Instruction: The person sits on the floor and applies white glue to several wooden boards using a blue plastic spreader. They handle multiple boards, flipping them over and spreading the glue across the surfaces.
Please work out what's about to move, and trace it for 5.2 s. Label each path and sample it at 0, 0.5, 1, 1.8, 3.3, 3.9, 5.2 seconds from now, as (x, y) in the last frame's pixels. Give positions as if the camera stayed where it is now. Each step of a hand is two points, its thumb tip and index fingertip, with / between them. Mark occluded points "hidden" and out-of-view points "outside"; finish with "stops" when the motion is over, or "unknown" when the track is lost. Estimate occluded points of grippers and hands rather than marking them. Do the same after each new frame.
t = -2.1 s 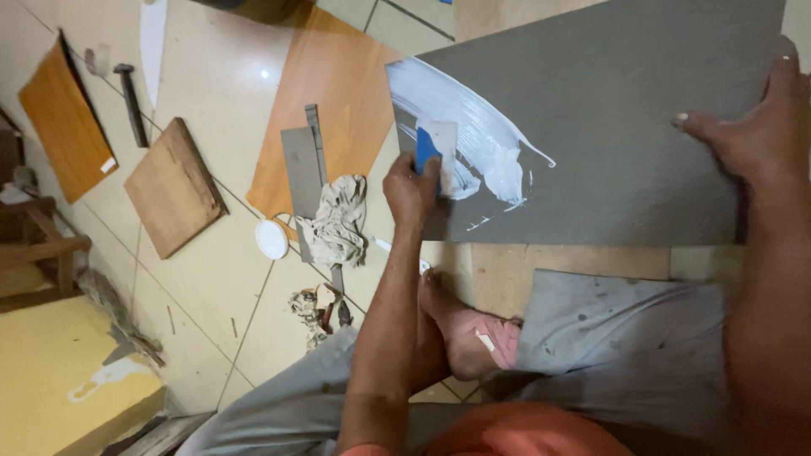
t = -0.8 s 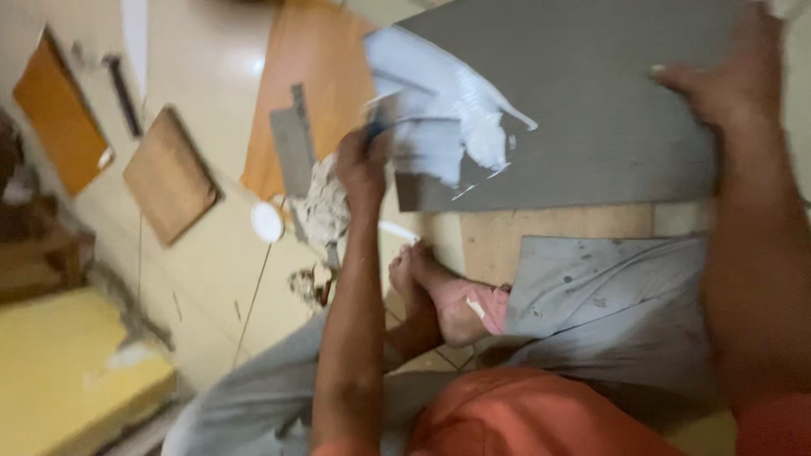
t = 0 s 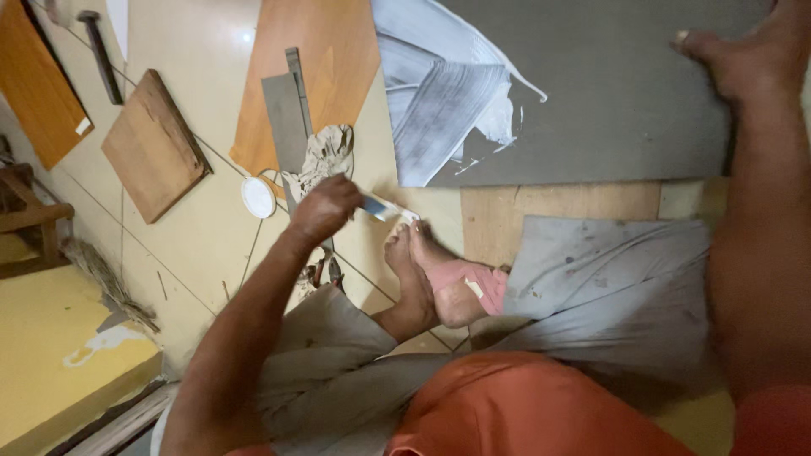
blue plastic glue spreader: (384, 208) (500, 41) (617, 96) (491, 68) outside (384, 35) (379, 6)
dark grey laminate sheet: (558, 73) (563, 58) (560, 53) (565, 55) (534, 60) (546, 46) (565, 52)
left hand: (352, 195)/(360, 196) (466, 62)/(471, 48) (580, 104)/(572, 102) (453, 86)/(455, 73) outside (378, 42)/(373, 40) (371, 14)/(368, 6)
right hand: (685, 44)/(750, 10) (665, 46)/outside (661, 40)/outside (661, 42)/outside (664, 39)/outside (676, 32)/outside (689, 35)/outside

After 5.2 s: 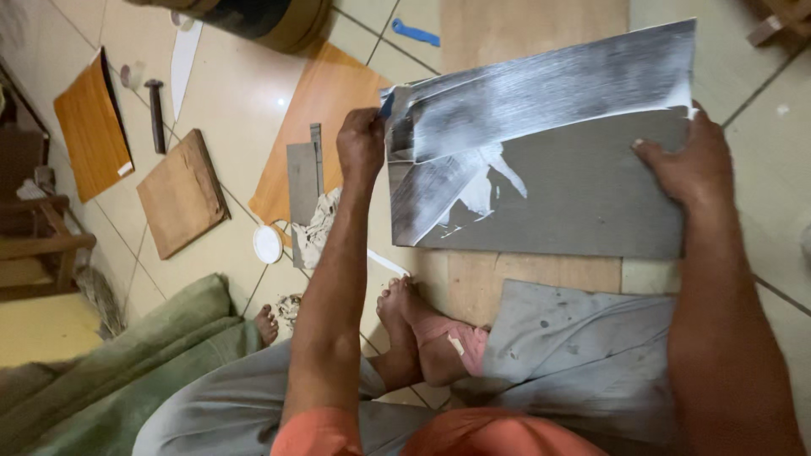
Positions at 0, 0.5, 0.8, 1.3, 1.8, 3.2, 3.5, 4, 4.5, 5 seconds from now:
blue plastic glue spreader: (390, 109) (412, 151) (441, 184) (412, 179) (520, 129) (515, 222) (422, 139) (535, 170) (527, 127) (496, 205)
dark grey laminate sheet: (542, 152) (547, 149) (550, 147) (556, 144) (553, 151) (558, 110) (561, 113) (563, 119) (549, 114) (552, 116)
left hand: (384, 114)/(382, 108) (408, 145)/(412, 131) (434, 188)/(433, 187) (407, 190)/(402, 189) (523, 151)/(514, 156) (489, 222)/(489, 218) (412, 150)/(414, 152) (518, 193)/(525, 189) (517, 146)/(518, 138) (469, 208)/(474, 205)

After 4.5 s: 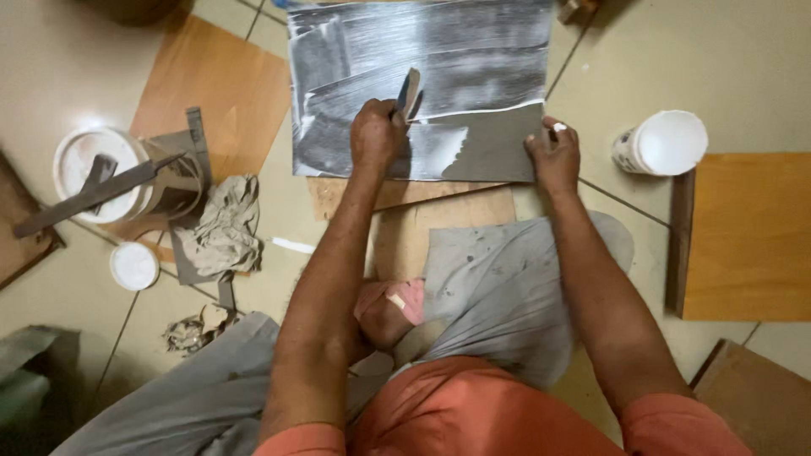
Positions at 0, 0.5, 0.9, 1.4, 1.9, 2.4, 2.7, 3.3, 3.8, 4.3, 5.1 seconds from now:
blue plastic glue spreader: (408, 95) (391, 173) (330, 128) (399, 125) (399, 143) (326, 114) (451, 110) (515, 120) (525, 115) (503, 116) (520, 138)
left hand: (402, 113)/(401, 106) (366, 180)/(371, 177) (316, 145)/(315, 146) (382, 137)/(382, 129) (382, 159)/(385, 157) (332, 132)/(327, 135) (445, 137)/(447, 138) (489, 130)/(491, 127) (501, 136)/(505, 132) (494, 134)/(495, 130) (492, 156)/(499, 147)
right hand: (524, 141)/(547, 114) (507, 164)/(544, 118) (508, 164)/(547, 118) (508, 162)/(543, 111) (508, 163)/(545, 116) (507, 167)/(544, 119) (507, 168)/(546, 120) (540, 135)/(533, 123) (516, 196)/(554, 144) (517, 186)/(563, 136) (545, 155)/(553, 134)

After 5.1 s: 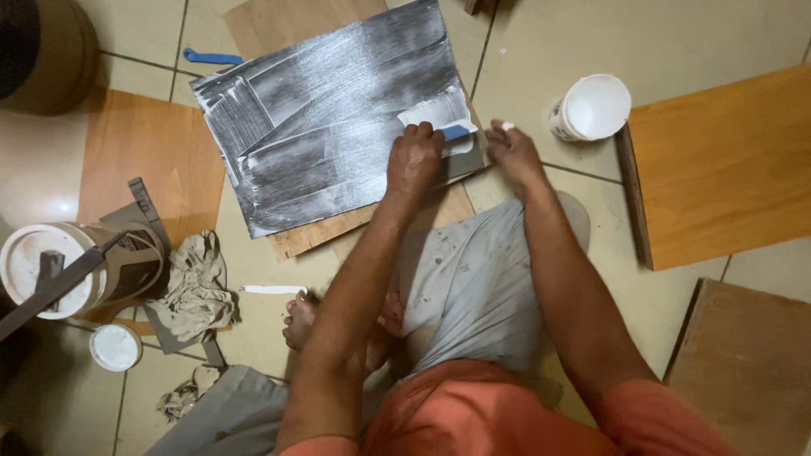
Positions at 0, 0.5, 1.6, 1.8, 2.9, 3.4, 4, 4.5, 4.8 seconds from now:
blue plastic glue spreader: (455, 132) (462, 138) (393, 223) (380, 179) (231, 188) (232, 185) (198, 144) (332, 212) (356, 237)
dark grey laminate sheet: (340, 119) (338, 120) (343, 122) (342, 125) (344, 119) (349, 117) (338, 79) (343, 98) (348, 106)
left hand: (433, 156)/(437, 145) (445, 162)/(450, 154) (373, 215)/(377, 212) (350, 192)/(358, 188) (238, 199)/(237, 194) (229, 194)/(230, 189) (196, 149)/(199, 150) (338, 237)/(332, 217) (361, 262)/(359, 244)
right hand: (486, 141)/(490, 118) (459, 97)/(461, 75) (456, 98)/(460, 76) (454, 96)/(459, 73) (465, 91)/(464, 82) (460, 83)/(461, 71) (448, 36)/(442, 28) (460, 48)/(456, 41) (468, 57)/(460, 49)

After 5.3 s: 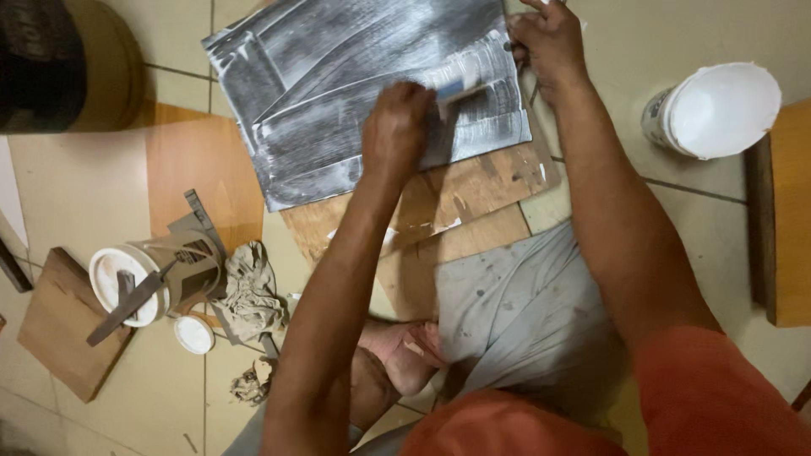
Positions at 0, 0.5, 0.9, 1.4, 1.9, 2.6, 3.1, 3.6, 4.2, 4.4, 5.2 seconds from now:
blue plastic glue spreader: (454, 87) (475, 116) (421, 211) (431, 263) (452, 127) (465, 274) (588, 365) (329, 168) (342, 228) (359, 243) (307, 207)
dark grey laminate sheet: (370, 86) (371, 86) (374, 87) (371, 85) (360, 101) (364, 119) outside outside outside stops
left hand: (424, 110)/(432, 96) (456, 140)/(457, 130) (410, 233)/(412, 210) (410, 281)/(415, 261) (420, 163)/(428, 140) (437, 282)/(448, 268) (529, 361)/(560, 356) (317, 206)/(313, 176) (333, 252)/(333, 238) (360, 270)/(358, 256) (308, 217)/(306, 223)
right hand: (509, 20)/outside (497, 37)/(503, 31) (501, 37)/(505, 12) (505, 3)/(501, 5) (508, 24)/(492, 38) (460, 60)/(453, 64) outside unknown

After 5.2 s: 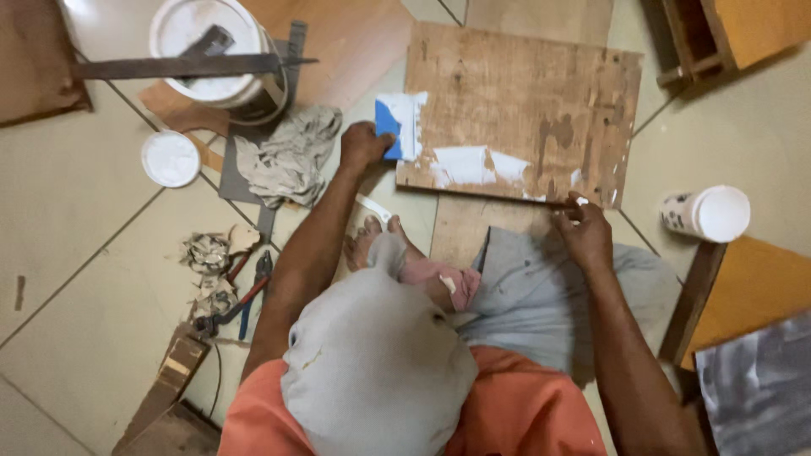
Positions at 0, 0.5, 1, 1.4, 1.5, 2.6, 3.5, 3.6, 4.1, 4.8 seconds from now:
blue plastic glue spreader: (397, 127) (423, 122) (373, 157) (417, 107) (428, 102) (457, 161) (433, 175) (434, 207) (478, 153) (512, 173)
left hand: (394, 135)/(380, 139) (407, 134)/(412, 123) (356, 169)/(365, 152) (400, 124)/(401, 116) (406, 119)/(408, 114) (443, 171)/(444, 166) (411, 185)/(416, 179) (405, 214)/(414, 202) (452, 166)/(463, 162) (483, 178)/(489, 180)
right hand: (559, 215)/(575, 195) (580, 198)/(594, 171) (576, 204)/(594, 175) (579, 207)/(594, 177) stops

